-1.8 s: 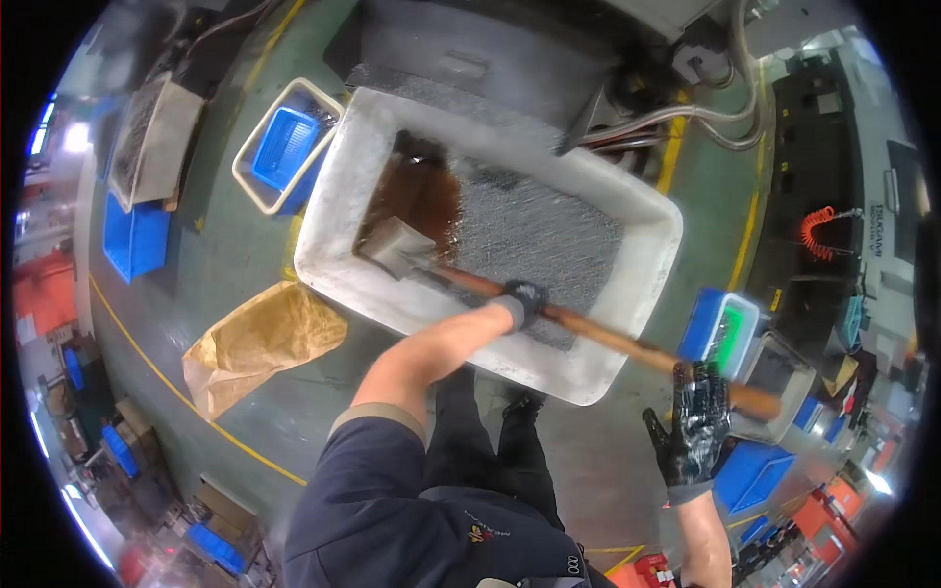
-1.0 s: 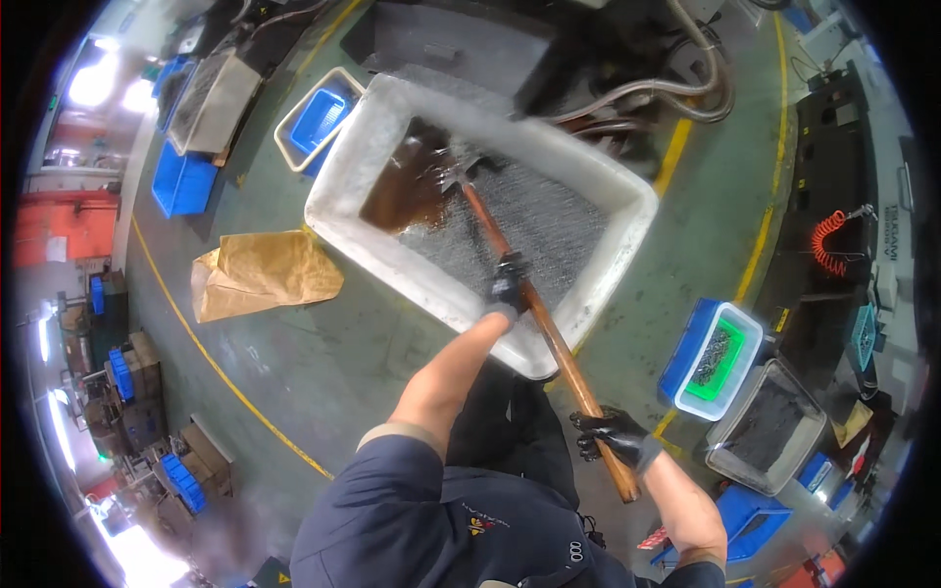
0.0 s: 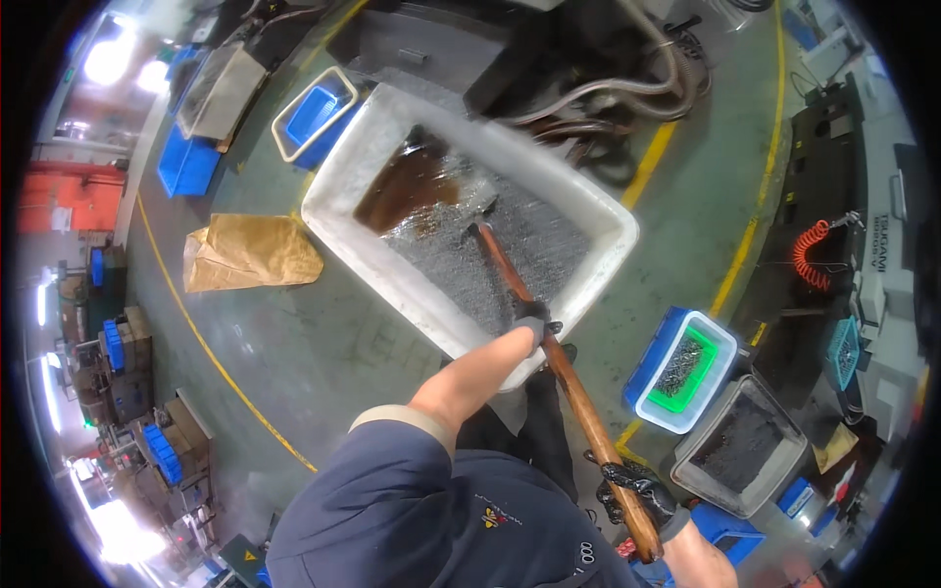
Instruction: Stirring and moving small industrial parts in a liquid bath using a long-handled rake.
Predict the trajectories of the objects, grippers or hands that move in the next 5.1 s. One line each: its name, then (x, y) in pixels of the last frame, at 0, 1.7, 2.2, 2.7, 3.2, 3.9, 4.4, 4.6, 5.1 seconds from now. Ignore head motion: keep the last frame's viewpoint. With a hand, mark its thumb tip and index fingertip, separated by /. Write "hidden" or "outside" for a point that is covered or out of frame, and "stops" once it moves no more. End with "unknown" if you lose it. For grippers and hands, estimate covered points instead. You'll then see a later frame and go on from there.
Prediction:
long wooden-handled metal shovel: (556, 356) (587, 436) (570, 356) (583, 424) (577, 436) (480, 279) (476, 260) (457, 247) (404, 258)
left hand: (541, 304)/(546, 307) (592, 388)/(597, 396) (569, 303)/(579, 309) (598, 400)/(599, 405) (581, 405)/(584, 409) (476, 245)/(482, 244) (479, 245)/(480, 246) (456, 226)/(458, 227) (403, 228)/(405, 230)
right hand: (611, 472)/(596, 458) outside/(621, 581) (616, 477)/(602, 463) outside/(633, 582) (620, 584)/(618, 572) (565, 417)/(572, 389) (570, 389)/(576, 357) (545, 364)/(547, 328) (485, 386)/(493, 350)

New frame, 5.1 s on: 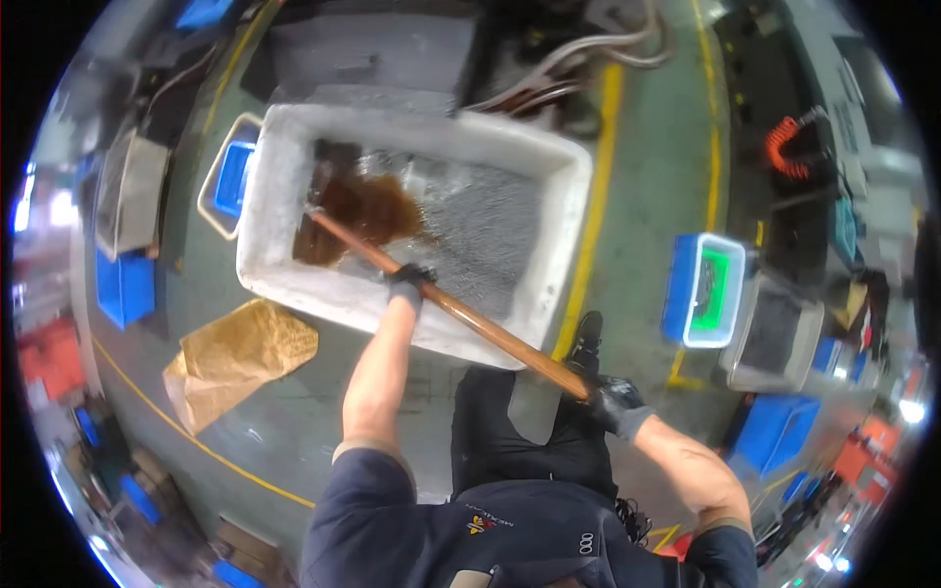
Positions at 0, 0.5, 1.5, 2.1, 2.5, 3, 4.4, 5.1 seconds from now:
long wooden-handled metal shovel: (438, 297) (520, 411) (656, 492) (725, 496) (754, 490) (810, 459) (791, 387) (763, 386)
left hand: (413, 261)/(415, 262) (512, 363)/(514, 374) (664, 512)/(663, 508) (728, 477)/(727, 479) (742, 469)/(741, 469) (782, 429)/(781, 431) (834, 433)/(823, 419) (793, 431)/(779, 416)
right hand: (587, 398)/(582, 360) (641, 515)/(648, 497) outside outside outside/(723, 586) (828, 527)/(832, 521) (762, 363)/(760, 360) (750, 371)/(746, 365)

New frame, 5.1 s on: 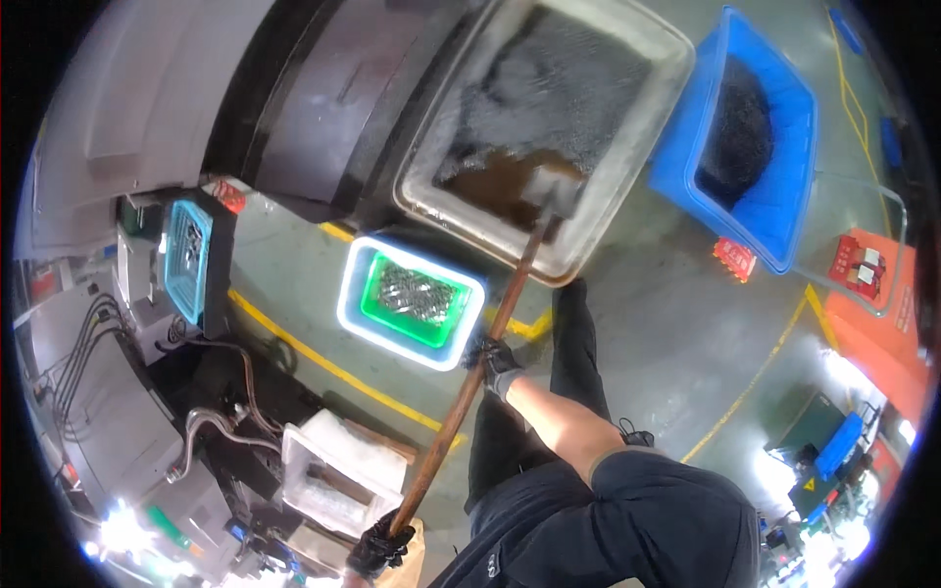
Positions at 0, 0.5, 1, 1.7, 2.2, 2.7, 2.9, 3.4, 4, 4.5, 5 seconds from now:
long wooden-handled metal shovel: (491, 345) (503, 326) (523, 303) (539, 278) (553, 265) (541, 267) (532, 285) (503, 331) (500, 373) (498, 376) (493, 384)
left hand: (412, 536)/(406, 515) (441, 502)/(431, 482) (475, 467)/(463, 450) (487, 458)/(479, 449) (492, 430)/(487, 428) (468, 470)/(460, 461) (459, 488)/(452, 479) (432, 501)/(426, 490) (443, 531)/(435, 521) stops
right hand: (477, 336)/(472, 331) (498, 300)/(496, 304) (517, 270)/(512, 268) (538, 246)/(531, 242) (554, 231)/(549, 229) (535, 241)/(531, 239) (526, 262)/(522, 257) (493, 301)/(490, 295) (489, 344)/(487, 337) (485, 343)/(489, 344) (485, 345)/(484, 351)

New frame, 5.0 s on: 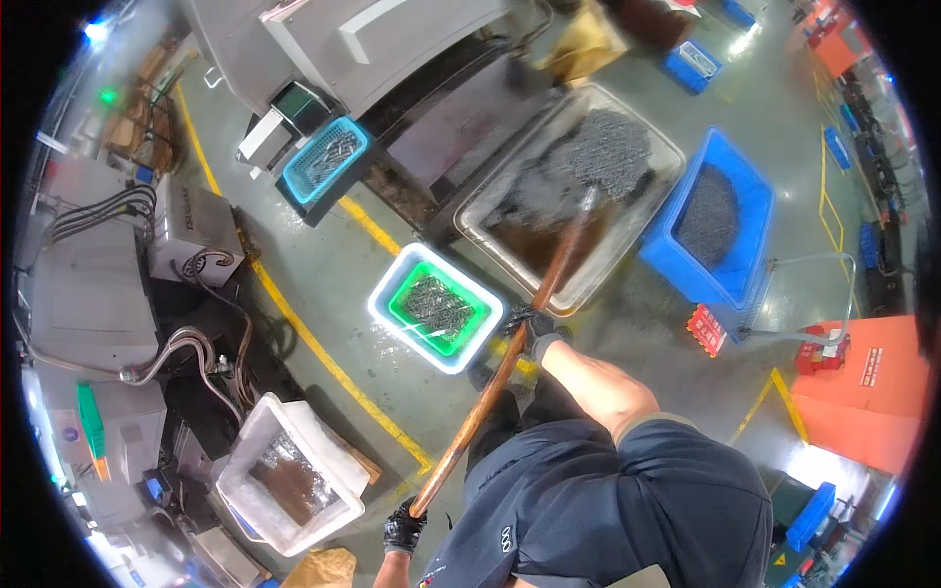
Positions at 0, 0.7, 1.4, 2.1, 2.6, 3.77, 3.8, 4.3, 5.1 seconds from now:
long wooden-handled metal shovel: (520, 338) (521, 339) (526, 335) (534, 330) (552, 322) (600, 316) (597, 313) (485, 320) (577, 249)
left hand: (424, 511)/(417, 501) (424, 512)/(417, 501) (424, 506)/(417, 496) (424, 505)/(417, 493) (429, 495)/(423, 482) (440, 431)/(448, 432) (424, 435)/(435, 437) (359, 474)/(347, 451) (509, 348)/(493, 331)
right hand: (520, 307)/(519, 310) (520, 308)/(515, 311) (523, 305)/(526, 306) (535, 294)/(534, 291) (556, 284)/(555, 282) (632, 279)/(627, 282) (620, 278)/(614, 281) (491, 292)/(491, 297) (571, 242)/(567, 242)

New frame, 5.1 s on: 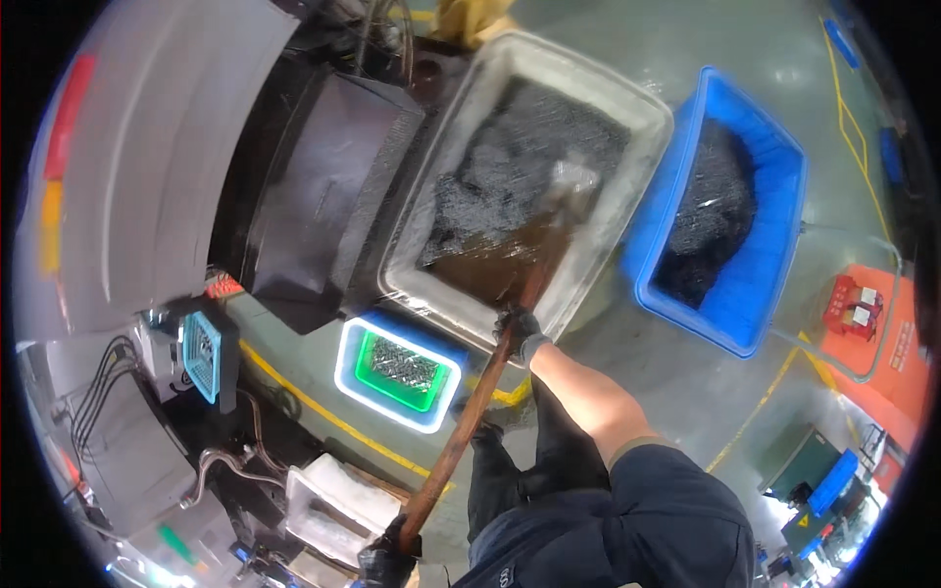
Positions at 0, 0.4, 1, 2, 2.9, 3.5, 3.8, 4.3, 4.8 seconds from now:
long wooden-handled metal shovel: (504, 345) (518, 300) (497, 359) (556, 452) (389, 462) (439, 408) (446, 404) (478, 386) (463, 377)
left hand: (411, 533)/(397, 514) (445, 463)/(434, 442) (424, 527)/(414, 511) (390, 554)/(411, 544) outside (390, 575)/(381, 562) (414, 567)/(407, 553) (431, 551)/(424, 538) (433, 532)/(425, 518)
right hand: (512, 298)/(506, 302) (530, 242)/(524, 249) (512, 306)/(503, 318) (606, 364)/(612, 360) (405, 384)/(405, 392) (437, 376)/(431, 383) (449, 365)/(447, 370) (474, 341)/(471, 347) (464, 335)/(461, 339)

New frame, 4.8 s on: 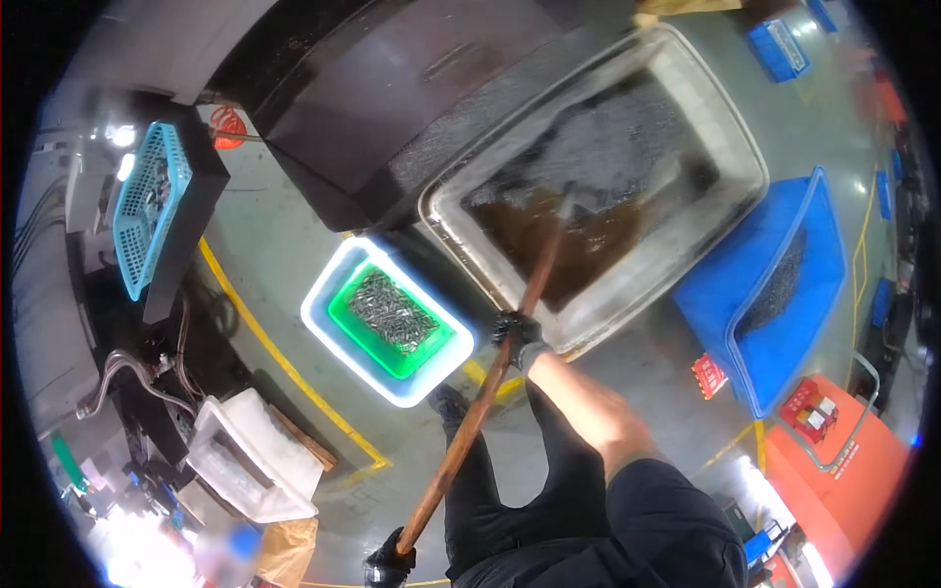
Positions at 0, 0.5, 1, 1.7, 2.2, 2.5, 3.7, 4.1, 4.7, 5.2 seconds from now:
long wooden-handled metal shovel: (504, 357) (519, 354) (544, 365) (652, 435) (628, 425) (535, 409) (484, 424) (492, 413) (509, 383) (528, 346)
left hand: (412, 540)/(402, 521) (425, 538)/(414, 519) (401, 552)/(393, 533) (352, 546)/(346, 531) (345, 536)/(341, 519) (343, 565)/(336, 551) outside outside outside/(402, 572) (426, 558)/(413, 539)
right hand: (512, 306)/(510, 310) (526, 312)/(519, 311) (541, 329)/(538, 325) (678, 376)/(663, 378) (666, 363)/(648, 367) (554, 355)/(547, 353) (490, 327)/(489, 335) (485, 332)/(484, 338) (519, 312)/(516, 322) (527, 301)/(520, 303)

